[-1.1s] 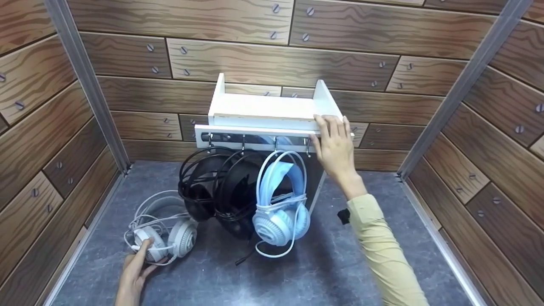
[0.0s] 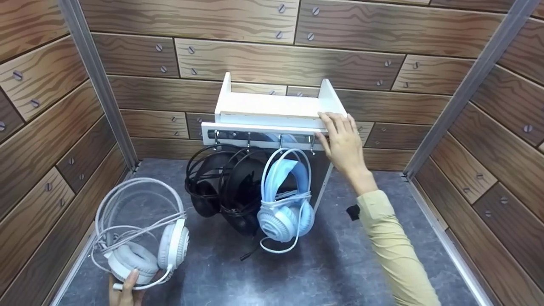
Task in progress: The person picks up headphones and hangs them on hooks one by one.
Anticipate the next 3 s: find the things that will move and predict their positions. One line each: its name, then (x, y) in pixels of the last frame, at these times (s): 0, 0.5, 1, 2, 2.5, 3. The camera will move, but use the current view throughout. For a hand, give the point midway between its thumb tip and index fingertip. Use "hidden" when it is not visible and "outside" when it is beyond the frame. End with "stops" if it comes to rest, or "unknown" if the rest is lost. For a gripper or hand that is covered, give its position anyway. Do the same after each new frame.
white-grey headphones: hidden hidden (235, 218) (309, 209) (317, 202) (319, 201)
right hand: (324, 128) (339, 129) (345, 133) (346, 133) (347, 133) (342, 136)

